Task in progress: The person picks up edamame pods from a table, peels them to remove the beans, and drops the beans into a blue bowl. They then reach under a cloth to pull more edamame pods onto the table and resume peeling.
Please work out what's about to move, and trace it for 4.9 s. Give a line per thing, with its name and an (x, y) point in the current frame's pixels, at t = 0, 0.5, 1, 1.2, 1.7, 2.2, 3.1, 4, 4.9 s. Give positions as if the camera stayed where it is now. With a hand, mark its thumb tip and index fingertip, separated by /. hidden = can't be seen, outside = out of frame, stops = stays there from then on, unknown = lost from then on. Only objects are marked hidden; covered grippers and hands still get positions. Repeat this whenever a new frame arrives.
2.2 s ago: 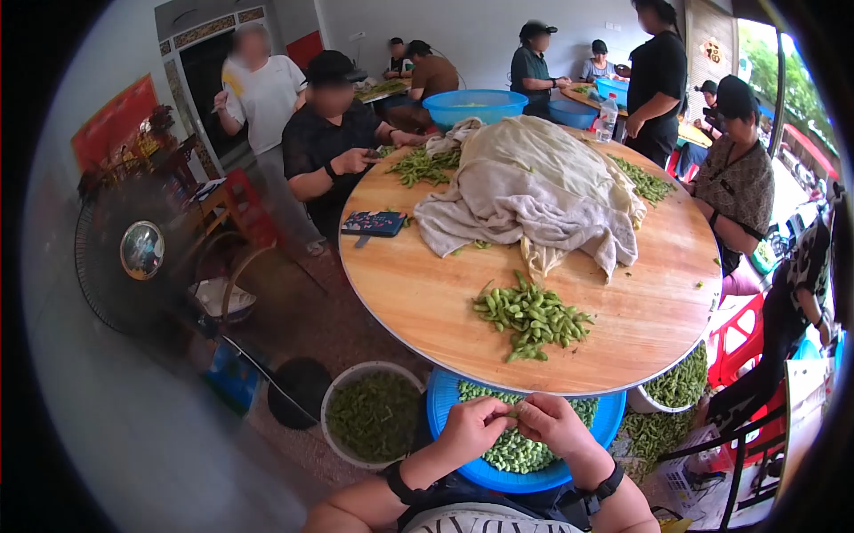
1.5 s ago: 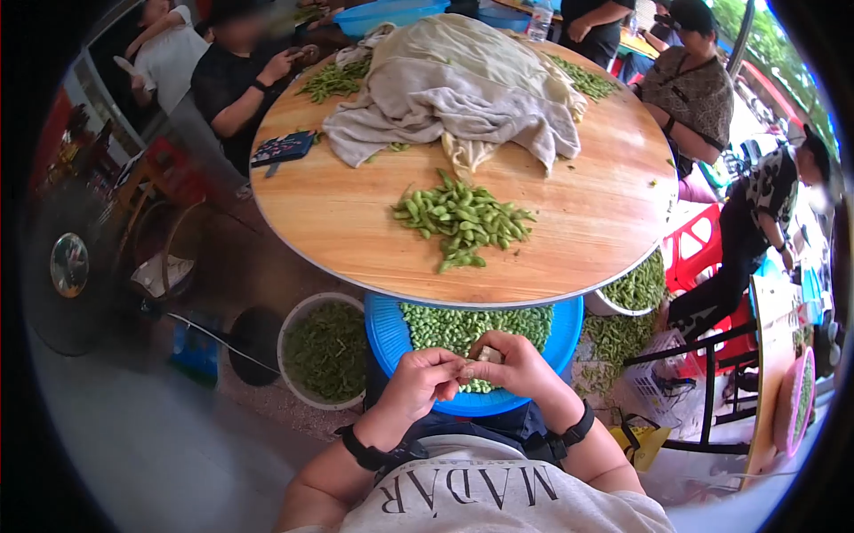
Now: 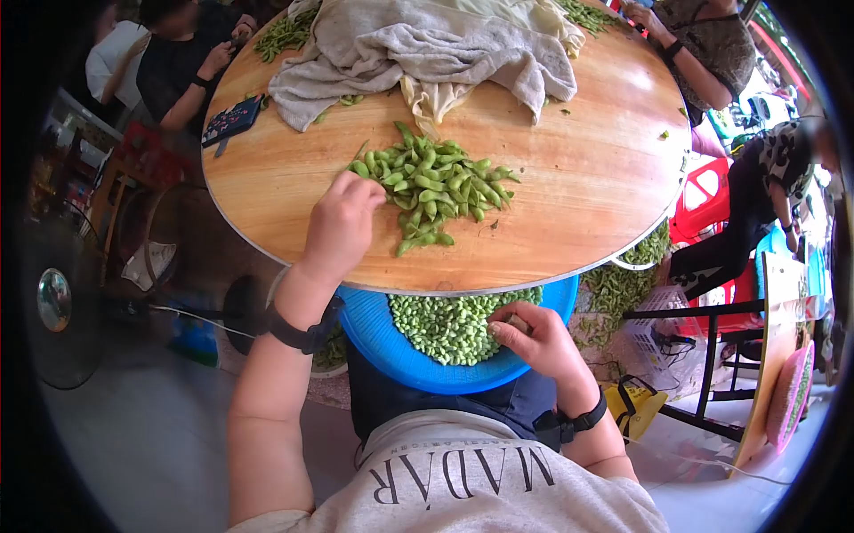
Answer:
green edamame pod: (375, 191) (410, 280) (431, 318) (432, 322) (422, 330) (409, 352) hidden hidden hidden
green edamame pod: hidden hidden hidden hidden hidden hidden (366, 167) (419, 333) (419, 338)
left hand: (374, 196)/(376, 187) (406, 284)/(410, 272) (420, 324)/(426, 319) (420, 324)/(425, 318) (413, 328)/(417, 332) (404, 347)/(409, 347) (360, 176)/(351, 169) (421, 341)/(423, 331) (419, 344)/(415, 342)
right hand: (493, 329)/(493, 325) (455, 275)/(438, 303) (436, 307)/(422, 327) (437, 308)/(424, 331) (423, 336)/(434, 348) (418, 357)/(422, 350) (464, 341)/(471, 333) (421, 339)/(426, 351) (423, 341)/(426, 355)

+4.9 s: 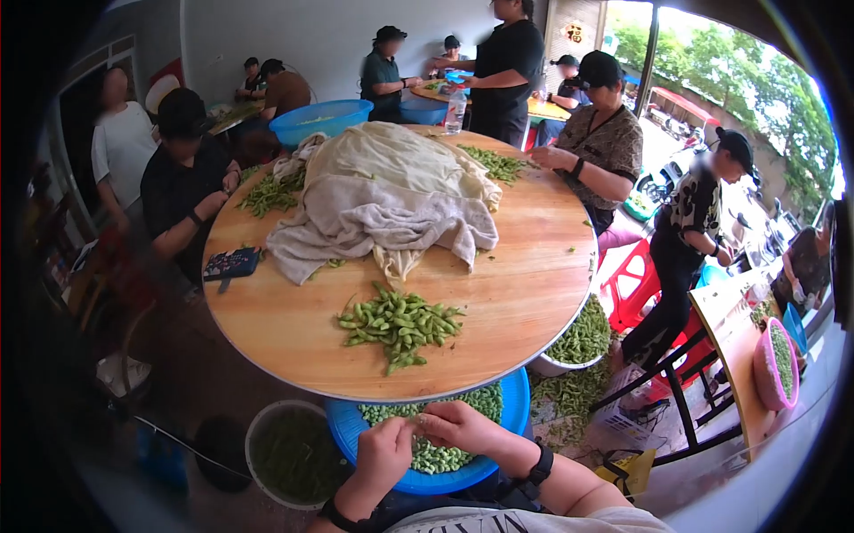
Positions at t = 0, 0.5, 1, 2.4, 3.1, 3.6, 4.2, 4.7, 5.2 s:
green edamame pod: hidden hidden hidden (348, 313) (399, 382) (400, 418) stops
left hand: (412, 427)/(409, 427) (413, 439)/(404, 434) (419, 438)/(414, 434) (344, 319)/(341, 317) (398, 390)/(399, 377) (397, 423)/(393, 417) (401, 428)/(401, 422) (395, 416)/(396, 409) (398, 423)/(397, 414)
right hand: (416, 420)/(419, 435) (414, 424)/(410, 436) (422, 425)/(428, 439) (446, 432)/(442, 428) (437, 379)/(428, 408) (403, 404)/(408, 424) stops

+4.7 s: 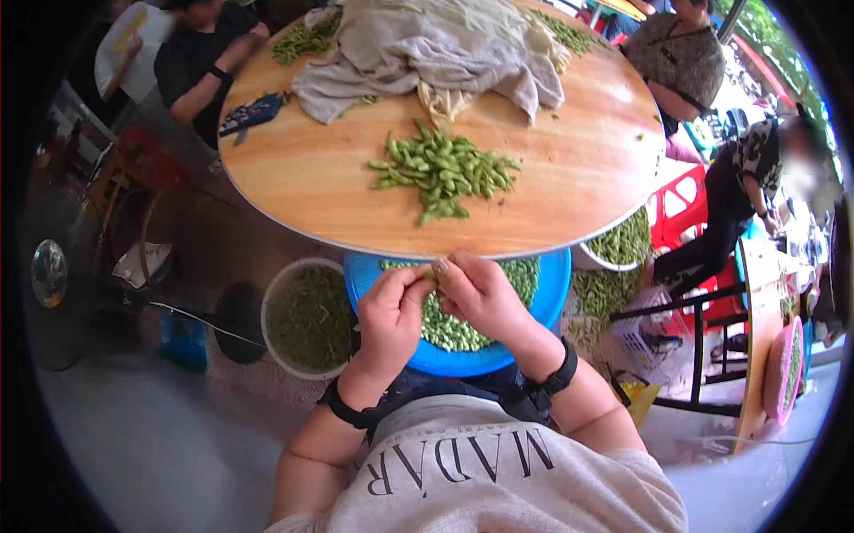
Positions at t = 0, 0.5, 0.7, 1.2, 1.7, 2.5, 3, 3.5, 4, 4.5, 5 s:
green edamame pod: (432, 273) (430, 282) (434, 285) (435, 293) (417, 311) hidden hidden hidden hidden hidden hidden
green edamame pod: hidden hidden hidden hidden hidden (361, 160) (419, 208) (442, 256) (450, 277) (468, 314) (465, 310)
left hand: (424, 278)/(426, 269) (427, 287)/(427, 276) (432, 291)/(435, 284) (421, 288)/(431, 289) (407, 317)/(407, 302) (342, 168)/(344, 162) (415, 218)/(416, 204) (433, 270)/(430, 262) (438, 272)/(445, 279) (464, 304)/(471, 309) (451, 313)/(449, 302)
right hand: (439, 267)/(444, 294) (436, 268)/(438, 296) (440, 273)/(443, 297) (449, 285)/(451, 293) (446, 312)/(439, 301) (490, 299)/(488, 290) (450, 200)/(442, 211) (455, 260)/(454, 261) (469, 277)/(460, 275) (481, 316)/(476, 302) (494, 301)/(494, 289)

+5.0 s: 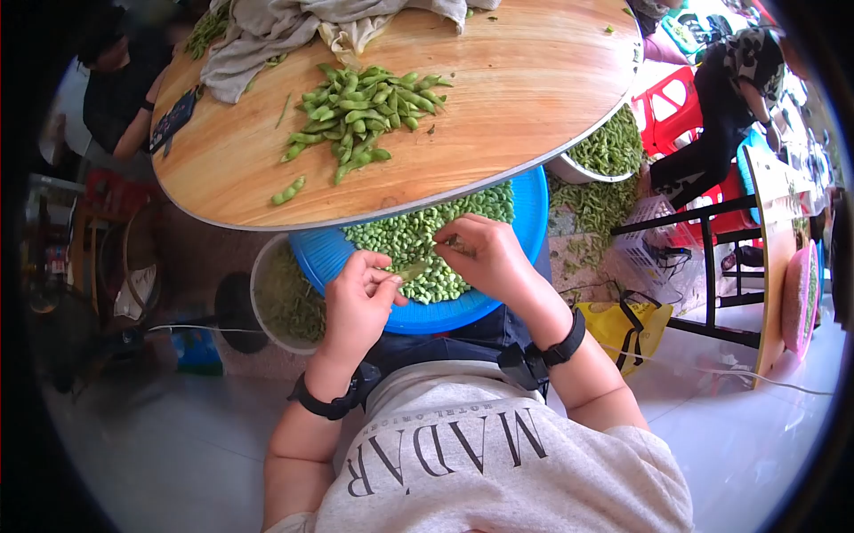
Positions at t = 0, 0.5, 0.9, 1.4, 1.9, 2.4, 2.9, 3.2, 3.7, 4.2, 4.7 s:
green edamame pod: (411, 270) (354, 308) hidden hidden hidden hidden hidden hidden hidden hidden hidden
green edamame pod: (288, 191) (288, 191) (289, 190) (356, 242) (389, 263) (390, 273) (393, 284) (398, 283) (414, 269) (361, 254) hidden
left hand: (396, 276)/(391, 264) (340, 304)/(347, 299) (279, 200)/(274, 184) (347, 258)/(335, 226) (395, 286)/(384, 264) (393, 288)/(388, 273) (377, 271)/(391, 282) (389, 268)/(401, 279) (402, 275)/(410, 263) (344, 259)/(350, 248) (246, 219)/(240, 207)
right hand: (443, 255)/(441, 240) (437, 274)/(422, 260) (422, 255)/(436, 248) (386, 230)/(382, 246) (399, 246)/(397, 279) (390, 260)/(399, 286) (401, 269)/(412, 290) (397, 287)/(406, 273) (432, 253)/(429, 241) (442, 240)/(446, 230) (385, 158)/(392, 140)

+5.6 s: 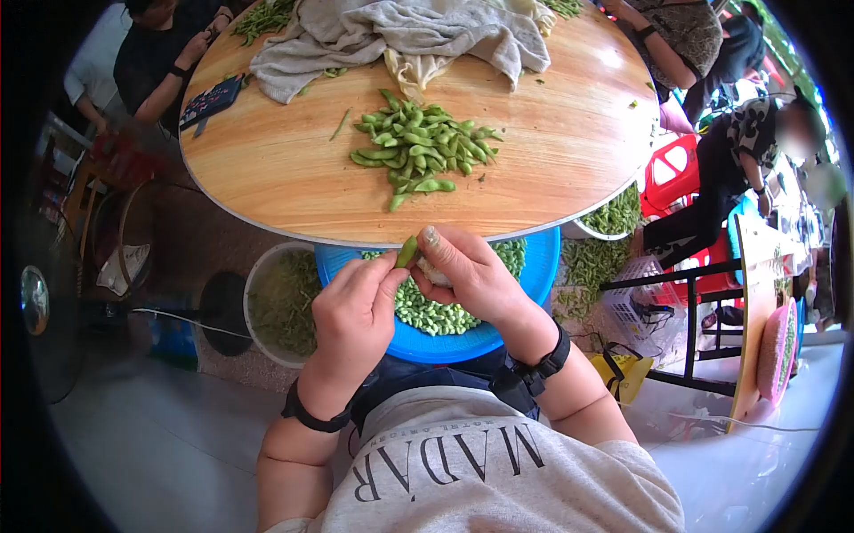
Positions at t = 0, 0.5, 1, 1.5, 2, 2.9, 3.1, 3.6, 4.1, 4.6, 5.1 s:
green edamame pod: (407, 252) (430, 272) (432, 270) (435, 269) (437, 291) (437, 306) (441, 308) hidden hidden hidden hidden
green edamame pod: (366, 161) (366, 161) (366, 161) (366, 161) (366, 161) (366, 161) (366, 161) (366, 161) (365, 162) (436, 286) (439, 290)
left hand: (397, 271)/(394, 255) (422, 286)/(422, 269) (420, 273)/(431, 273) (419, 257)/(430, 271) (430, 279)/(431, 290) (434, 299)/(431, 306) (433, 301)/(431, 304) (311, 227)/(309, 213) (362, 185)/(354, 175) (431, 305)/(429, 289) (434, 299)/(436, 293)
right hand: (427, 227)/(419, 272) (440, 258)/(441, 286) (445, 264)/(441, 284) (441, 279)/(452, 281) (437, 294)/(448, 282) (438, 308)/(432, 306) (440, 306)/(433, 305) (466, 270)/(460, 261) (491, 269)/(479, 264) (459, 267)/(436, 298) (449, 283)/(445, 304)

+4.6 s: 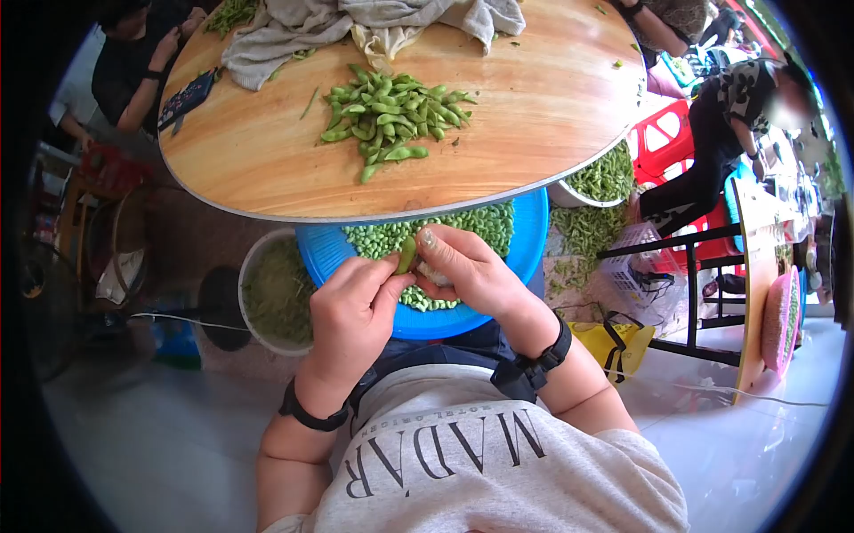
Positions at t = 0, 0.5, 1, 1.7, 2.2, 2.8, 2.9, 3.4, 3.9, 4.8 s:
green edamame pod: (407, 255) (413, 258) (419, 268) (425, 271) (335, 301) (352, 328) stops
green edamame pod: (336, 135) (336, 135) (336, 135) (336, 135) (336, 135) (333, 113) (348, 133) (413, 237) (415, 251) (421, 259)
left hand: (404, 276)/(400, 258) (408, 269)/(411, 263) (408, 270)/(412, 275) (421, 261)/(423, 268) (332, 304)/(326, 279) (315, 117)/(314, 121) (324, 138)/(327, 142) (406, 258)/(402, 240) (408, 267)/(408, 252) (412, 244)/(425, 262)
right hand: (428, 232)/(408, 268) (421, 251)/(420, 274) (428, 268)/(438, 262) (425, 277)/(436, 258) (458, 251)/(461, 237) (469, 251)/(464, 247) (462, 228)/(452, 232) (447, 206)/(430, 250) (425, 235)/(425, 270) (431, 260)/(450, 267)

